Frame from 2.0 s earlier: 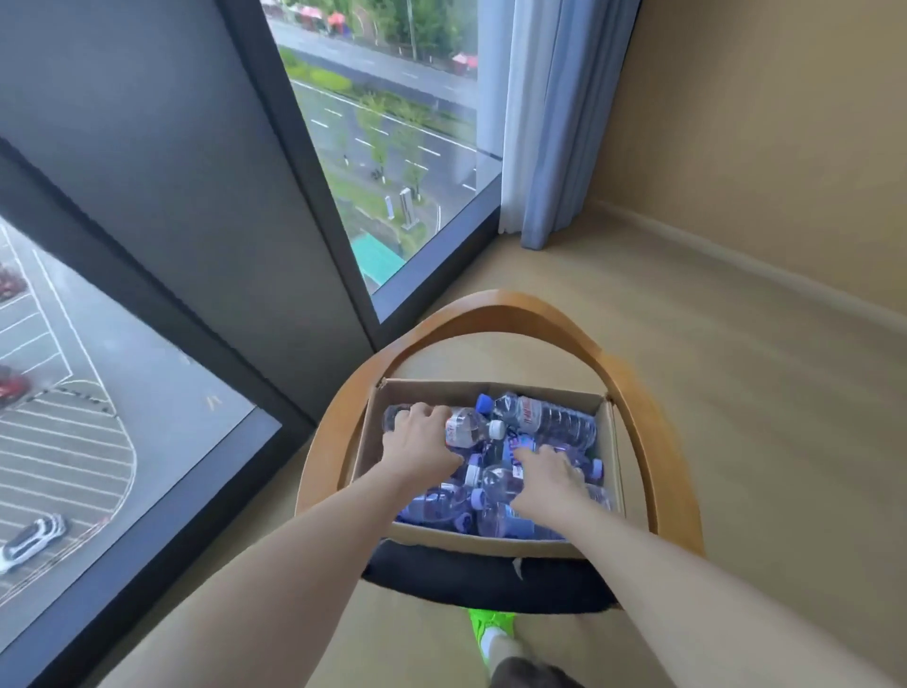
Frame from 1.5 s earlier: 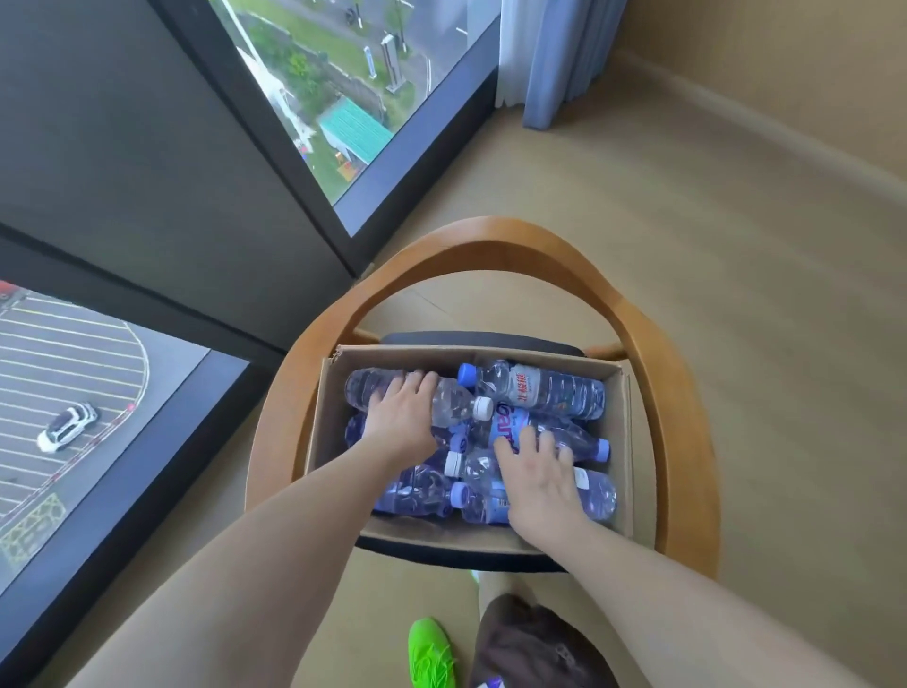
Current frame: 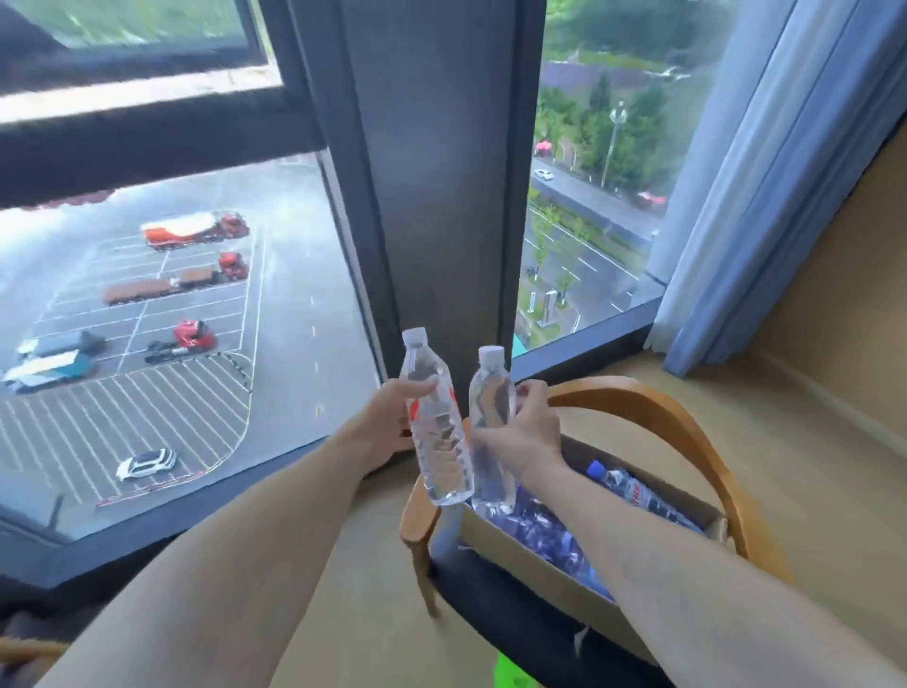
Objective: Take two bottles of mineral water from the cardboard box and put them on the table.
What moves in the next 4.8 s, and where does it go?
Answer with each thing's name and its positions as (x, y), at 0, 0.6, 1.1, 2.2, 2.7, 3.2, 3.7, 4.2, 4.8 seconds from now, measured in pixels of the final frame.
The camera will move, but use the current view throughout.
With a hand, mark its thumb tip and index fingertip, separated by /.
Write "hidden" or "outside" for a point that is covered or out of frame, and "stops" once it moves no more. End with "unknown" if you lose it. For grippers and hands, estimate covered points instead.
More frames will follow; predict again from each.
white-capped water bottle with red and white label: (437, 421) outside outside hidden hidden hidden hidden hidden hidden
white-capped water bottle with white label: (492, 430) (58, 602) outside hidden hidden hidden hidden hidden hidden
left hand: (439, 387)/(444, 397) outside/(15, 502) unknown
right hand: (464, 431)/(511, 393) outside/(21, 557) outside unknown

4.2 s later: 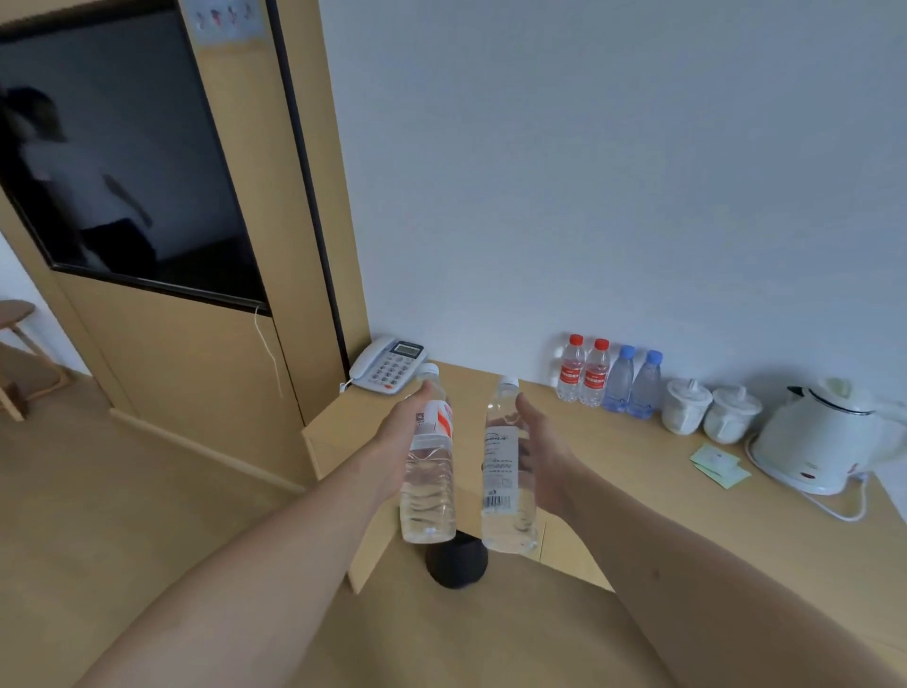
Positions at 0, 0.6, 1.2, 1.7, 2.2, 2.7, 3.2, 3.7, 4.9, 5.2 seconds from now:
white-capped water bottle with red and white label: (428, 457) (460, 374) (492, 349) (503, 339) (516, 337) (518, 335) (518, 335) (513, 341) hidden hidden
white-capped water bottle with white label: (509, 467) (517, 386) (534, 353) (538, 351) (537, 345) (539, 346) (540, 344) (536, 342) hidden hidden
left hand: (441, 380)/(447, 420) (472, 347)/(468, 359) (506, 338)/(496, 340) (524, 330)/(510, 329) (535, 330)/(520, 329) (535, 332)/(519, 332) (538, 330)/(520, 332) (533, 312)/(532, 304) outside unknown
right hand: (515, 396)/(493, 431) (516, 345)/(513, 362) (525, 331)/(539, 331) (536, 332)/(552, 344) (549, 326)/(555, 326) (550, 328)/(555, 331) (548, 322)/(559, 332) (552, 317)/(559, 326) outside unknown

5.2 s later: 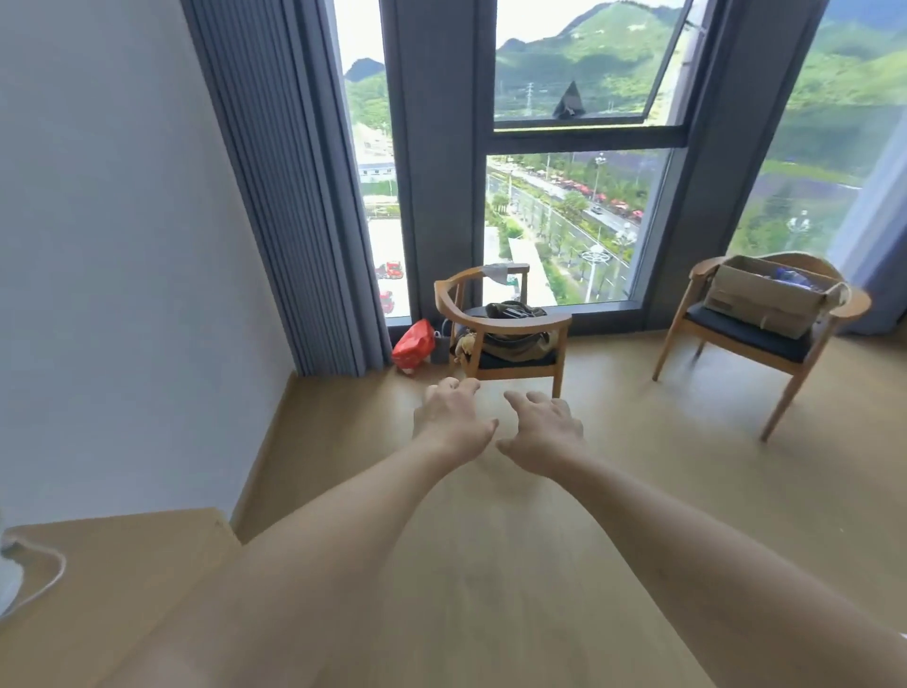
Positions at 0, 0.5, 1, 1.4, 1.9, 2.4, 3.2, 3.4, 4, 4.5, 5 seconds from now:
purple Ganten water bottle: hidden hidden hidden hidden hidden hidden hidden (763, 247) (751, 275) (743, 285) (744, 282)
left hand: (498, 414)/(474, 379) (638, 324)/(625, 301) (704, 296)/(699, 279) (758, 260)/(752, 248) (781, 251)/(775, 242) (788, 232)/(785, 227) (788, 241)/(785, 238) (787, 251)/(783, 250) (774, 280)/(768, 281) (756, 286)/(754, 289) (753, 284)/(754, 284)
right hand: (495, 435)/(506, 388) (636, 347)/(652, 322) (699, 308)/(720, 294) (764, 268)/(780, 257) (783, 262)/(796, 253) (792, 240)/(806, 235) (799, 249)/(806, 249) (802, 259)/(808, 260) (793, 282)/(801, 278) (779, 277)/(800, 285) (784, 275)/(801, 286)

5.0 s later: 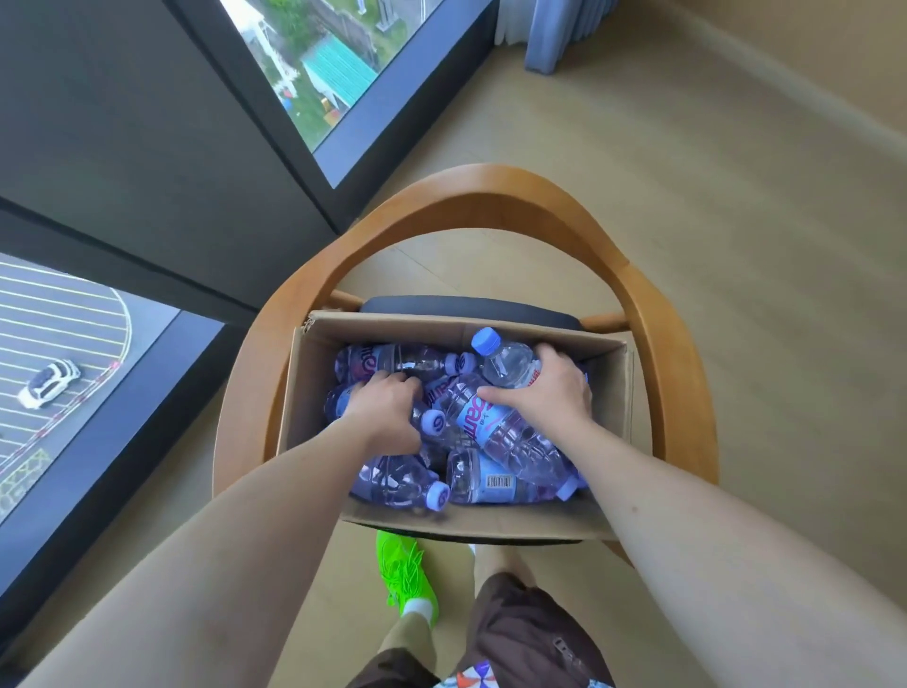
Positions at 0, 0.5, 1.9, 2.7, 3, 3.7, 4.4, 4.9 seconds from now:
purple Ganten water bottle: (383, 410) (352, 418) hidden hidden hidden hidden hidden hidden
ribbed clear water bottle with blue cap: (527, 376) (504, 376) hidden hidden hidden hidden hidden hidden
left hand: (410, 440)/(410, 404) (392, 421)/(388, 407) unknown
right hand: (475, 388)/(526, 363) (439, 376)/(489, 337) unknown

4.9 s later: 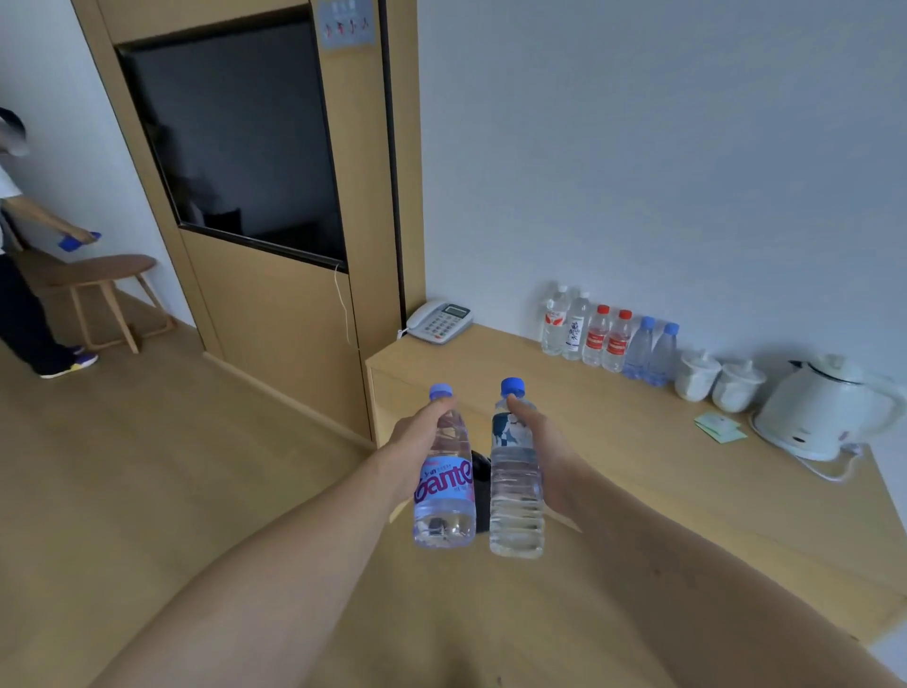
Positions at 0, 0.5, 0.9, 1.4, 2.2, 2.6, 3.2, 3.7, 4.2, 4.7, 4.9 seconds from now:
purple Ganten water bottle: (444, 470) (442, 330) (459, 304) (475, 291) (507, 293) (510, 296) (507, 303) (507, 303) hidden hidden hidden
ribbed clear water bottle with blue cap: (516, 470) (489, 342) (499, 322) (509, 313) (531, 307) (530, 306) (533, 307) (533, 307) hidden hidden hidden
left hand: (462, 400)/(459, 428) (454, 294)/(452, 316) (476, 281)/(475, 296) (497, 284)/(497, 290) (518, 300)/(519, 292) (523, 302)/(514, 294) (531, 284)/(533, 275) (617, 332)/(631, 319) (834, 542)/(886, 522) outside unknown
right hand: (503, 402)/(493, 433) (479, 303)/(486, 317) (497, 285)/(504, 299) (509, 291)/(520, 295) (526, 293)/(542, 293) (527, 294)/(543, 290) (544, 293)/(558, 288) (612, 347)/(642, 342) (817, 550)/(903, 565) outside unknown

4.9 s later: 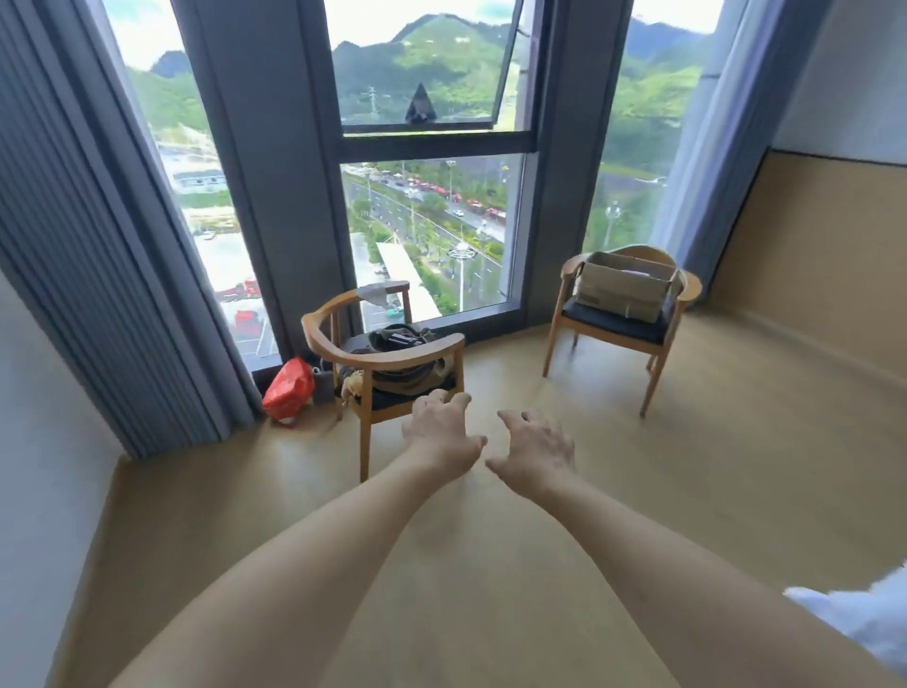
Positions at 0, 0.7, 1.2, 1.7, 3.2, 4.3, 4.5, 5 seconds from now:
purple Ganten water bottle: hidden hidden hidden hidden (612, 256) (606, 275) (608, 267) (622, 238)
purple Ganten water bottle: hidden hidden (637, 278) (637, 278) (637, 278) (643, 277) (644, 271) (643, 237)
left hand: (485, 433)/(467, 393) (583, 341)/(583, 321) (622, 294)/(620, 279) (613, 252)/(612, 247) (618, 258)/(615, 254) (609, 273)/(611, 277) (617, 263)/(609, 269) (631, 232)/(618, 238)
right hand: (486, 452)/(500, 409) (592, 347)/(614, 333) (628, 293)/(641, 287) (623, 261)/(634, 257) (628, 254)/(636, 262) (639, 266)/(644, 278) (639, 261)/(651, 271) (641, 234)/(642, 234)

